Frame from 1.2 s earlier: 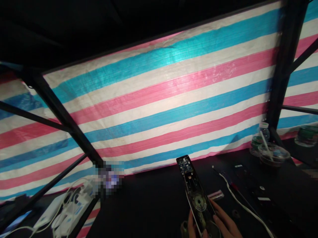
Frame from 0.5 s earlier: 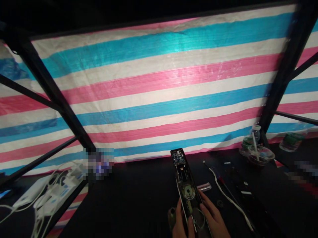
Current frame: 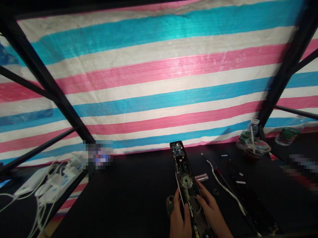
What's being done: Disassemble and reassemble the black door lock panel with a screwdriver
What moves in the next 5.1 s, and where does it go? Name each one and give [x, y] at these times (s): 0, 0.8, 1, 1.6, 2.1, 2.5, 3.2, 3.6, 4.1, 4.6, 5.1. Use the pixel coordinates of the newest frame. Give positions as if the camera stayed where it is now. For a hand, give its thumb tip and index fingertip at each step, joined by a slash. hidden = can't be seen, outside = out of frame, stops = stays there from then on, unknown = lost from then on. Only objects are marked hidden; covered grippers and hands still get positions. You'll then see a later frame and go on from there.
left hand: [182, 203]/[179, 189] [183, 203]/[179, 189] [183, 203]/[179, 189] [184, 203]/[181, 190] [180, 204]/[178, 189] [180, 208]/[177, 190] [180, 210]/[178, 189] [182, 208]/[178, 190] [185, 205]/[180, 189] [183, 205]/[180, 192] [146, 173]/[140, 166]
right hand: [197, 193]/[194, 180] [197, 192]/[194, 180] [197, 192]/[194, 180] [197, 192]/[195, 180] [201, 191]/[196, 180] [203, 192]/[196, 180] [204, 192]/[195, 179] [202, 195]/[195, 181] [201, 184]/[197, 177] [184, 149]/[182, 144] [184, 150]/[181, 146]

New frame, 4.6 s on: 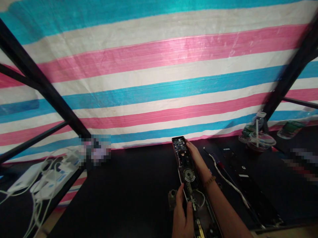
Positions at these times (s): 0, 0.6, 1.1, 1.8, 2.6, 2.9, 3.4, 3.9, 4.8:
left hand: [187, 200]/[183, 186] [148, 168]/[141, 161] [105, 146]/[101, 144] [167, 144]/[168, 143] [176, 149]/[171, 140] [175, 148]/[171, 141] [140, 143]/[140, 140] [113, 140]/[109, 137] [171, 146]/[171, 146]
right hand: [186, 143]/[184, 138] [186, 144]/[183, 140] [186, 144]/[182, 140] [186, 145]/[183, 141] [186, 145]/[181, 149] [185, 144]/[181, 150] unknown

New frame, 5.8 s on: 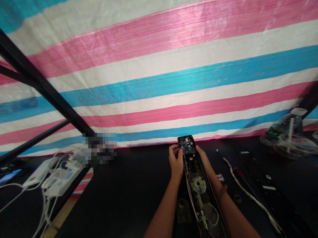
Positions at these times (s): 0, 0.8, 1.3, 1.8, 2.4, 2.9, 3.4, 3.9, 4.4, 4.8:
left hand: [181, 150]/[179, 147] [180, 149]/[178, 143] [180, 150]/[179, 144] [181, 149]/[181, 144] [181, 150]/[179, 144] [181, 148]/[179, 143] [181, 147]/[179, 140] [180, 147]/[178, 140] [180, 147]/[179, 142] [180, 149]/[180, 144]

